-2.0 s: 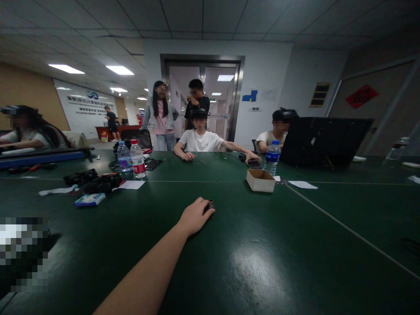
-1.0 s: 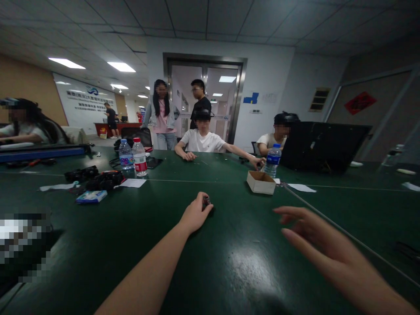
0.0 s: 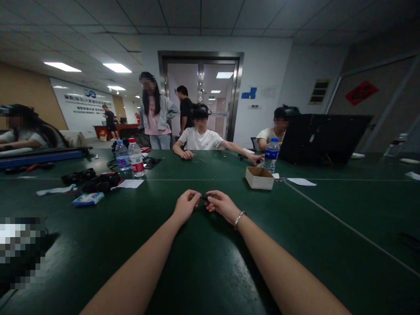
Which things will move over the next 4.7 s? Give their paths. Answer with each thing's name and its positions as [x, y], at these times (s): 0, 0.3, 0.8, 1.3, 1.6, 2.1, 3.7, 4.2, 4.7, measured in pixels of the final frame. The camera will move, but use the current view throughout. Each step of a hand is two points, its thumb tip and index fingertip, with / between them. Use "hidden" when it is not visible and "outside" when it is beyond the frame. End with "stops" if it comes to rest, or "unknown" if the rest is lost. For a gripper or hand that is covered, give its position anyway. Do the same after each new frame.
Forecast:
left hand: [201, 194]/[199, 196] [202, 195]/[200, 197] [203, 197]/[202, 196] [203, 195]/[201, 198] [203, 195]/[201, 199] [205, 200]/[203, 195] outside unknown

